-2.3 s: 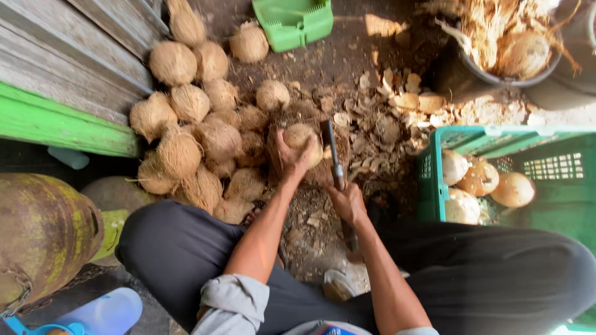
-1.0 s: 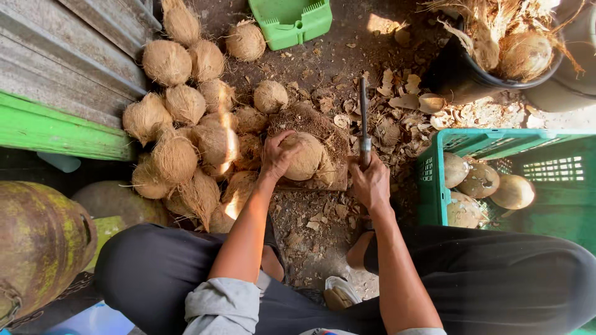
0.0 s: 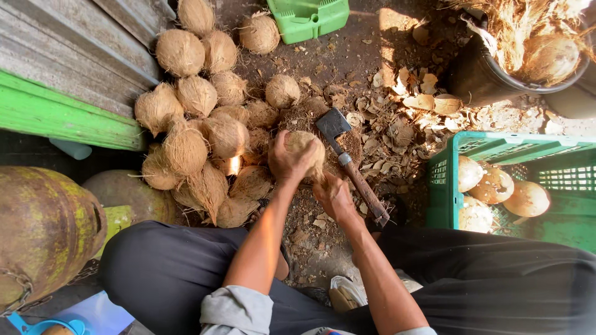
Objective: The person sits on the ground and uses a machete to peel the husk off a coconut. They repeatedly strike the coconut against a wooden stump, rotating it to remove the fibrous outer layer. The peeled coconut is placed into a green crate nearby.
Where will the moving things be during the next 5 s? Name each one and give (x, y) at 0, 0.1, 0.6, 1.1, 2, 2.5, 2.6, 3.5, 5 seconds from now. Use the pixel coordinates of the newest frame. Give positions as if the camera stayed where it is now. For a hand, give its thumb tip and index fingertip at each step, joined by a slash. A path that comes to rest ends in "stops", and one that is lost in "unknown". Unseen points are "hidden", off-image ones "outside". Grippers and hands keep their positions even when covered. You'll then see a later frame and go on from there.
wooden-handled machete: (346, 161) (346, 161) (346, 161) (346, 161) (369, 158) (380, 167) (377, 173) (361, 176) (353, 174)
strip of coconut husk fibre: (319, 179) (321, 184) (359, 196) hidden hidden hidden hidden hidden hidden
left hand: (314, 142)/(286, 131) (317, 146)/(293, 126) (325, 152)/(301, 125) (328, 145)/(290, 125) (315, 137)/(301, 127) (304, 126)/(304, 135) (305, 127)/(304, 135) (303, 128)/(303, 136) (307, 131)/(307, 135)
right hand: (320, 185)/(321, 188) (324, 190)/(324, 191) (371, 209)/(376, 210) unknown

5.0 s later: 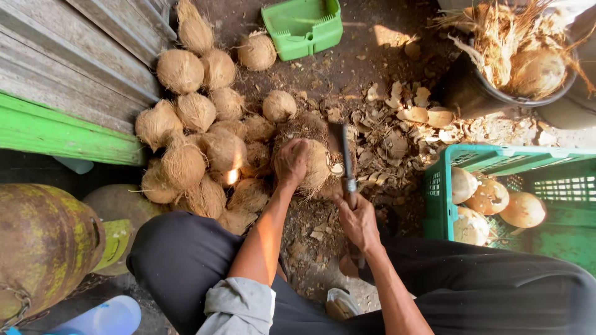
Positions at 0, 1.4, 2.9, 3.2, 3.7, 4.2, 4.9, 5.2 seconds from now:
brown fibrous coconut: (306, 164) (306, 162) (303, 164) (294, 167) (299, 162) stops
wooden-handled machete: (349, 185) (360, 181) (339, 185) (331, 189) (363, 180) (375, 178) (345, 183) (338, 184)
left hand: (304, 143)/(305, 147) (300, 137)/(300, 147) (304, 140)/(299, 145) (283, 149)/(286, 153) (290, 138)/(294, 153) (295, 135)/(296, 152) stops
right hand: (336, 196)/(344, 211) (343, 193)/(345, 204) (328, 199)/(333, 210) (324, 203)/(335, 217) (345, 195)/(348, 209) (345, 191)/(346, 204) (329, 197)/(332, 207) (329, 199)/(330, 207)

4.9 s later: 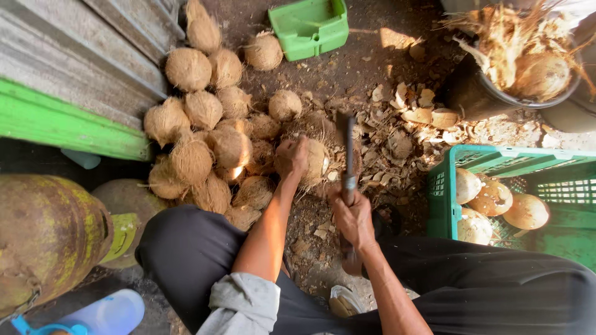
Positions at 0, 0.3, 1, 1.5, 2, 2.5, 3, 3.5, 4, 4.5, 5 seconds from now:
wooden-handled machete: (349, 182) (342, 184) (348, 186) (352, 182) (359, 179) (342, 182) (371, 178) (381, 182) (353, 187) (346, 182) (350, 181)
left hand: (300, 136)/(299, 151) (303, 137)/(301, 151) (304, 138)/(303, 145) (305, 137)/(304, 145) (307, 138)/(305, 151) (308, 152)/(298, 149) (308, 143)/(305, 135) (301, 142)/(302, 149) (302, 138)/(304, 149) (306, 134)/(305, 143) (300, 141)/(297, 143)
right hand: (333, 197)/(336, 207) (333, 199)/(334, 207) (339, 196)/(344, 199) (339, 192)/(346, 206) (342, 192)/(345, 201) (333, 193)/(338, 202) (354, 189)/(357, 199) (348, 189)/(351, 203) (335, 192)/(336, 198) (333, 190)/(337, 201) (336, 194)/(342, 207)

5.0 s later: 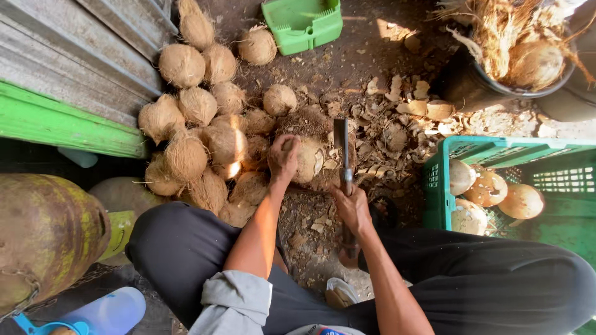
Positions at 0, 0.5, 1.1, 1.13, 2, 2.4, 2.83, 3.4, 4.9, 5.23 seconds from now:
wooden-handled machete: (346, 175) (367, 176) (334, 180) (337, 179) (357, 171) (372, 170) (366, 175) (335, 180) (362, 165) (362, 172)
left hand: (297, 136)/(293, 138) (296, 135)/(297, 146) (296, 134)/(296, 142) (296, 134)/(298, 144) (304, 143)/(299, 138) (303, 133)/(301, 139) (301, 131)/(301, 142) (304, 131)/(302, 143) (299, 133)/(300, 142) (303, 133)/(303, 147)
right hand: (333, 188)/(339, 200) (341, 182)/(343, 195) (324, 193)/(325, 200) (325, 192)/(326, 198) (339, 183)/(343, 188) (348, 180)/(349, 195) (343, 180)/(344, 196) (330, 185)/(331, 196) (341, 180)/(347, 189) (342, 183)/(344, 195)

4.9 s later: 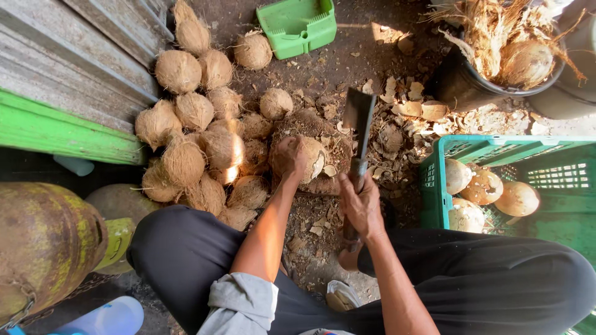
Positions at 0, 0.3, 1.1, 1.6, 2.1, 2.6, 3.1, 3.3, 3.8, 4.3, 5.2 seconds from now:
wooden-handled machete: (359, 167) (359, 175) (350, 179) (346, 170) (359, 171) (362, 179) (339, 183) (346, 178) (349, 172) (360, 176) (332, 180)
left hand: (295, 138)/(297, 147) (299, 138)/(299, 152) (297, 139)/(297, 151) (304, 140)/(295, 147) (308, 137)/(297, 141) (301, 136)/(295, 144) (301, 138)/(298, 144) (299, 139)/(298, 146) (290, 138)/(295, 150) (303, 133)/(300, 151) (299, 139)/(296, 150)
right hand: (338, 182)/(344, 192) (340, 186)/(342, 197) (330, 188)/(335, 201) (332, 187)/(339, 191) (344, 186)/(348, 194) (337, 186)/(337, 196) (327, 186)/(332, 199) (327, 188)/(333, 202) (335, 185)/(341, 192) (339, 181)/(342, 197) (327, 186)/(329, 196)

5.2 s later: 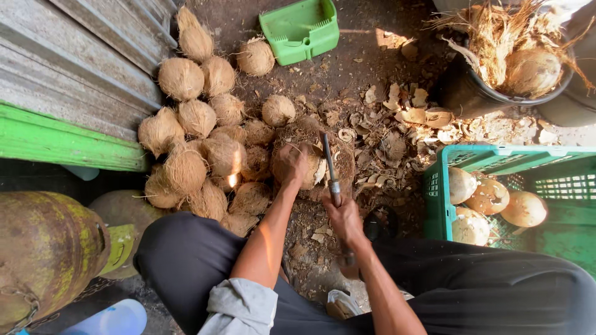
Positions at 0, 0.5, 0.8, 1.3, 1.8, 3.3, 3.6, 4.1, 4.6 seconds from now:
wooden-handled machete: (334, 186) (340, 184) (346, 179) (356, 179) (349, 189) (345, 183) (351, 185) (340, 186) (357, 181)

